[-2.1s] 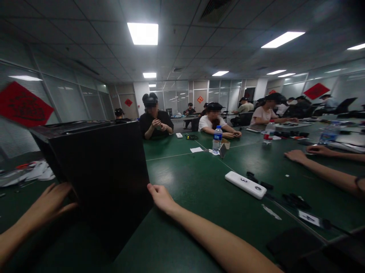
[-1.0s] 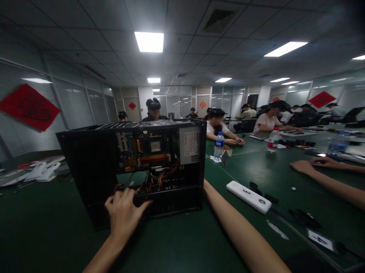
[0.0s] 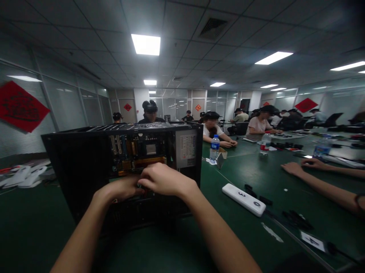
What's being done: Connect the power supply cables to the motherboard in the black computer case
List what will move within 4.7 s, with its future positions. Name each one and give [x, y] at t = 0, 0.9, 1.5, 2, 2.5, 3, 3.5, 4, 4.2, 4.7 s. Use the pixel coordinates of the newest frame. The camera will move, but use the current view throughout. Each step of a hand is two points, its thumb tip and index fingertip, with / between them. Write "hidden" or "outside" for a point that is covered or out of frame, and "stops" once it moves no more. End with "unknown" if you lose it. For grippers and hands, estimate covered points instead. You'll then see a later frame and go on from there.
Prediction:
multicolored power cable bundle: [146, 190] [148, 176] [152, 176] [151, 177] [145, 172] [155, 178] [154, 174] [150, 177] [150, 178] [151, 181]
left hand: [144, 189]/[148, 187] [143, 168]/[144, 157] [146, 167]/[146, 155] [147, 173]/[147, 154] [149, 176]/[151, 158] [150, 175]/[153, 154] [147, 165]/[150, 160] [146, 166]/[150, 163] [148, 169]/[152, 165] [147, 174]/[150, 171]
right hand: [138, 183]/[143, 184] [148, 162]/[146, 156] [148, 160]/[144, 152] [144, 169]/[140, 154] [148, 173]/[146, 149] [151, 171]/[147, 150] [152, 159]/[148, 147] [156, 167]/[148, 160] [162, 168]/[157, 167] [162, 175]/[161, 174]

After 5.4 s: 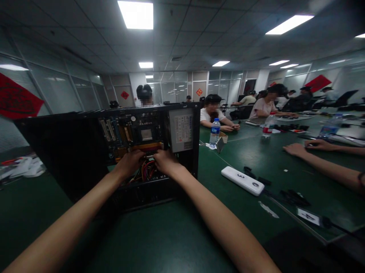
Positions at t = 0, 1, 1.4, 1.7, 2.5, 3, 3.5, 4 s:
left hand: [144, 161]/[147, 159] [143, 160]/[146, 160] [144, 161]/[146, 159] [145, 159]/[147, 160] [146, 159]/[147, 161] [147, 159]/[148, 163] [146, 159]/[148, 160] [147, 161]/[142, 166]

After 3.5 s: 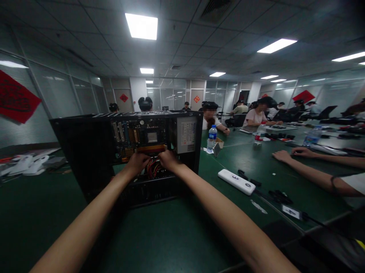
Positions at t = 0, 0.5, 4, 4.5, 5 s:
black computer case: [135, 159] [135, 159] [86, 169] stops
right hand: [162, 159]/[160, 161] [160, 159]/[160, 160] [81, 219]/[93, 186] [80, 221]/[92, 187] [93, 210]/[101, 183]

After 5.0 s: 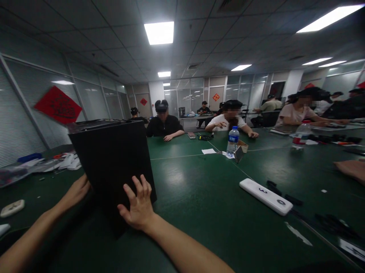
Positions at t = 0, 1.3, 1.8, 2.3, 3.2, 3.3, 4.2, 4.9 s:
black computer case: [115, 171] [127, 162] [152, 163] stops
multicolored power cable bundle: hidden [145, 176] [145, 176] [175, 170] [170, 167] stops

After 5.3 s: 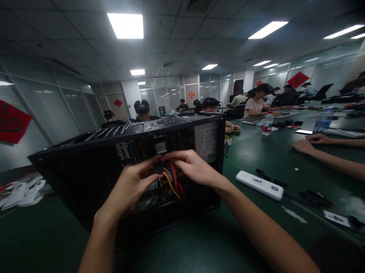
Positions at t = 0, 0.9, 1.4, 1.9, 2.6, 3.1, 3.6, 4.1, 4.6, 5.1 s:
multicolored power cable bundle: [171, 178] [163, 180] [162, 181] [160, 181] [162, 184] [162, 183] [162, 181] [162, 179] [161, 182] [159, 183]
left hand: [162, 175]/[161, 156] [158, 172]/[161, 169] [160, 176]/[163, 172] stops
right hand: [173, 162]/[158, 161] [175, 169]/[172, 170] [173, 173]/[171, 172] [173, 175]/[171, 173] [172, 175]/[170, 173] [172, 175]/[170, 173] [172, 174]/[171, 173] [233, 146]/[225, 148] unknown

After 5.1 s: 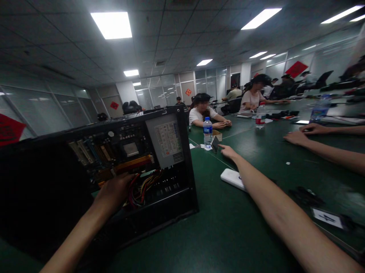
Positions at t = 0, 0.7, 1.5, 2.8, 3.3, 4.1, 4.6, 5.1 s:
left hand: [131, 186]/[139, 178] [130, 185]/[138, 177] [135, 181]/[139, 182] [133, 180]/[138, 176] stops
right hand: [221, 151]/[219, 145] [221, 150]/[220, 144] [191, 168]/[178, 162] [144, 173]/[141, 174] [145, 173]/[142, 174] [146, 175]/[144, 173] [148, 175]/[149, 176] unknown

